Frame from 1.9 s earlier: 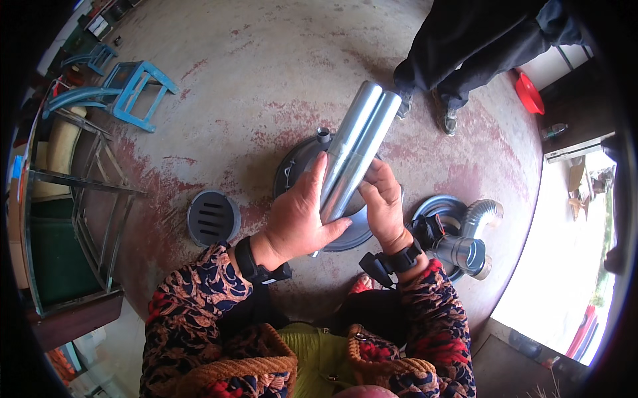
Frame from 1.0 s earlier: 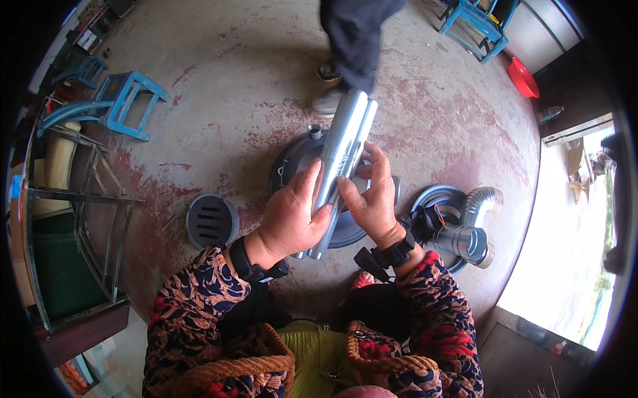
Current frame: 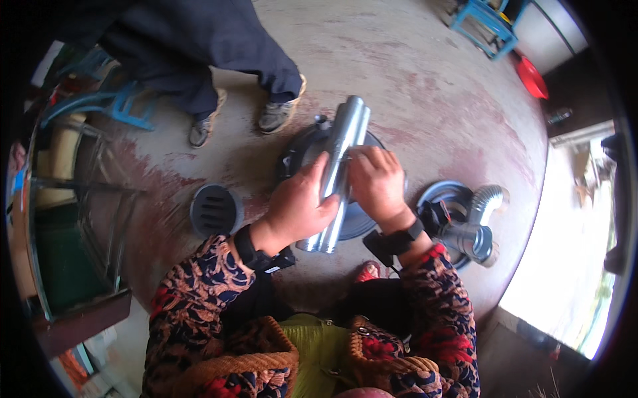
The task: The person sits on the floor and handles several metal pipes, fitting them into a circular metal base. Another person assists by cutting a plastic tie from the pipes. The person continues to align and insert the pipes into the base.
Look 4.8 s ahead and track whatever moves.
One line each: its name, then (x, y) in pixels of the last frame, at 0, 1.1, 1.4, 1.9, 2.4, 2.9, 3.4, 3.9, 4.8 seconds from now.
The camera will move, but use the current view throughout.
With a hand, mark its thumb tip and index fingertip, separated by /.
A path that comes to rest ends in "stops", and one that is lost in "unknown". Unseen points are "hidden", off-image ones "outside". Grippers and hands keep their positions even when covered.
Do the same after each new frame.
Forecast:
bunch of silver metal pipes: (336, 171) (344, 167) (337, 163) (328, 167) (328, 167) (314, 171) (306, 172) (302, 172) (300, 170)
left hand: (333, 196)/(325, 154) (347, 189)/(329, 171) (344, 188)/(330, 151) (338, 190)/(325, 146) (333, 191)/(328, 143) (318, 176)/(332, 170) (310, 171)/(328, 181) (291, 149)/(322, 159) (285, 145)/(316, 153)
right hand: (356, 170)/(354, 160) (361, 161)/(357, 154) (352, 167)/(352, 162) (346, 160)/(349, 157) (347, 172)/(345, 165) (340, 178)/(351, 179) (333, 187)/(335, 204) (329, 186)/(333, 202) (327, 183)/(331, 197)

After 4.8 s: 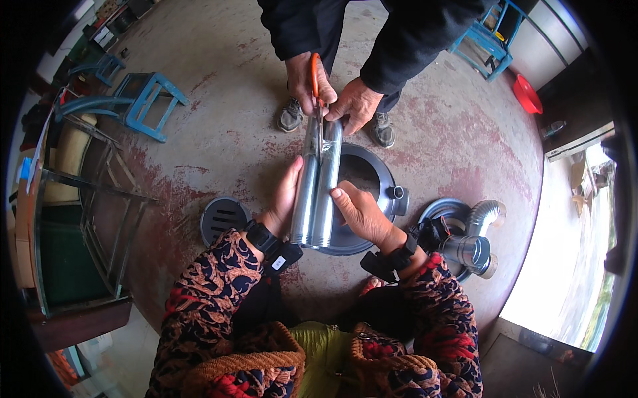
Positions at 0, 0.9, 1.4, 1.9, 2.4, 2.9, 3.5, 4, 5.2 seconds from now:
bunch of silver metal pipes: (309, 179) (310, 169) (304, 168) (306, 158) (304, 155) (304, 150) (308, 147) (229, 146) (258, 155)
silver metal pipe: (328, 179) (332, 172) (343, 165) (354, 174) (351, 158) (351, 157) (360, 149) (498, 177) (448, 187)
left hand: (295, 156)/(323, 164) (312, 172)/(326, 172) (306, 172)/(322, 175) (314, 175)/(325, 172) (316, 166)/(322, 165) (319, 170)/(324, 169) (321, 178)/(323, 167) (251, 148)/(253, 145) (267, 156)/(267, 155)
right hand: (334, 190)/(337, 205) (324, 200)/(332, 200) (342, 195)/(341, 180) (359, 193)/(346, 192) (350, 190)/(339, 181) (356, 200)/(341, 189) (342, 184)/(344, 177) (497, 174)/(479, 173) (432, 184)/(427, 189)

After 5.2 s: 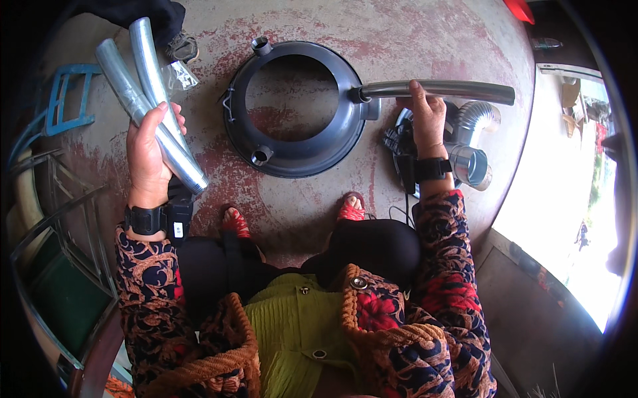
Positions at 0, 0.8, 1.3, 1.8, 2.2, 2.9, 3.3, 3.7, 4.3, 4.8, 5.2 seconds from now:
bunch of silver metal pipes: (153, 107) (163, 102) (162, 102) (163, 104) (163, 105) (233, 101) (235, 103) stops
silver metal pipe: (435, 89) (426, 78) (426, 79) (426, 78) (428, 82) (430, 82) (431, 84) (433, 90) (431, 90) (433, 87) (434, 95)
left hand: (161, 105)/(167, 100) (175, 102)/(177, 98) (175, 105)/(177, 99) (176, 107)/(178, 102) (177, 109)/(178, 104) (244, 106)/(245, 107) (248, 108)/(246, 106) (247, 107)/(248, 108) (250, 109)/(247, 106) stops
right hand: (411, 84)/(404, 89) (379, 86)/(385, 80) (395, 93)/(393, 73) (396, 94)/(394, 75) (398, 95)/(396, 73) (400, 95)/(403, 78) (400, 87)/(408, 91) (404, 97)/(411, 83) (412, 101)/(411, 80) (417, 98)/(416, 78) (411, 104)/(416, 85)

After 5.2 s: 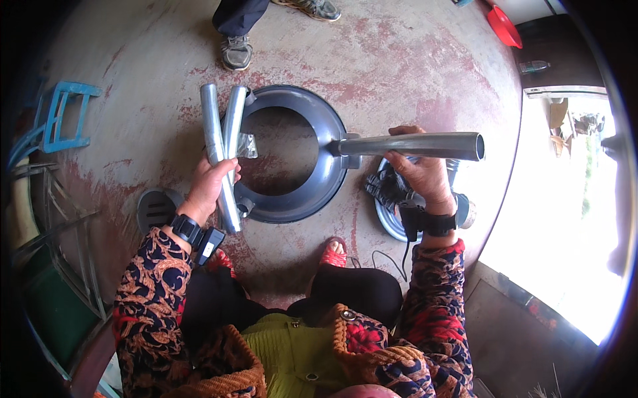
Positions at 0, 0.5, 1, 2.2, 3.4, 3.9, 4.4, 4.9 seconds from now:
silver metal pipe: (409, 145) (416, 149) (418, 148) (406, 154) (404, 154) (404, 150) (405, 149) (396, 129)
left hand: (234, 161)/(231, 155) (232, 159)/(232, 157) (230, 159)/(233, 159) (233, 158)/(232, 156) (233, 159)/(232, 155) (234, 158)/(232, 155) (232, 157)/(232, 156) (221, 155)/(224, 156)
right hand: (385, 156)/(391, 136) (386, 160)/(393, 145) (395, 151)/(405, 139) (383, 164)/(391, 144) (381, 165)/(387, 143) (376, 163)/(386, 138) (380, 161)/(387, 140) (360, 147)/(382, 139)

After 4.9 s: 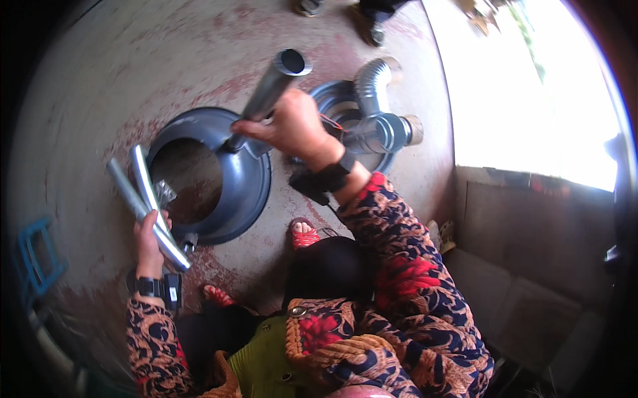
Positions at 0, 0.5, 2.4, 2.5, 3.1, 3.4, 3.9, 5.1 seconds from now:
silver metal pipe: (264, 98) (251, 95) (271, 97) (270, 98) (285, 100) (289, 101) (292, 105) (297, 93)
left hand: (153, 210)/(158, 209) (149, 209)/(154, 207) (160, 206)/(161, 203) (160, 206)/(161, 203) (160, 211)/(168, 209) (160, 212)/(170, 210) (162, 214)/(174, 212) (162, 214)/(175, 213)
right hand: (240, 136)/(258, 115) (240, 132)/(250, 113) (265, 105)/(265, 88) (267, 105)/(264, 85) (280, 100)/(284, 92) (281, 96)/(292, 96) (289, 106)/(297, 95) (307, 89)/(316, 63)

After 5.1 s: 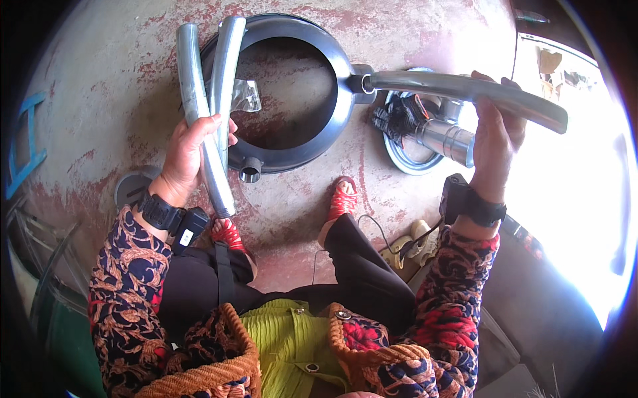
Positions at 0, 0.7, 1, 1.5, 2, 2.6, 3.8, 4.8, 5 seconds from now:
bunch of silver metal pipes: (208, 109) (207, 110) (206, 109) (202, 108) (199, 106) (196, 104) stops
silver metal pipe: (467, 90) (458, 92) (458, 93) (457, 99) (458, 100) (463, 104) (470, 96) (469, 100) (471, 105)
left hand: (213, 116)/(230, 121) (210, 115)/(228, 121) (208, 115)/(227, 120) (206, 112)/(222, 115) (205, 111)/(219, 111) (201, 109)/(216, 110) (203, 106)/(217, 108) stops
right hand: (485, 99)/(500, 79) (470, 106)/(484, 77) (477, 106)/(480, 76) (461, 114)/(471, 80) (455, 114)/(470, 80) (446, 109)/(468, 99) (453, 115)/(478, 79) (455, 116)/(465, 84) (466, 122)/(470, 83)

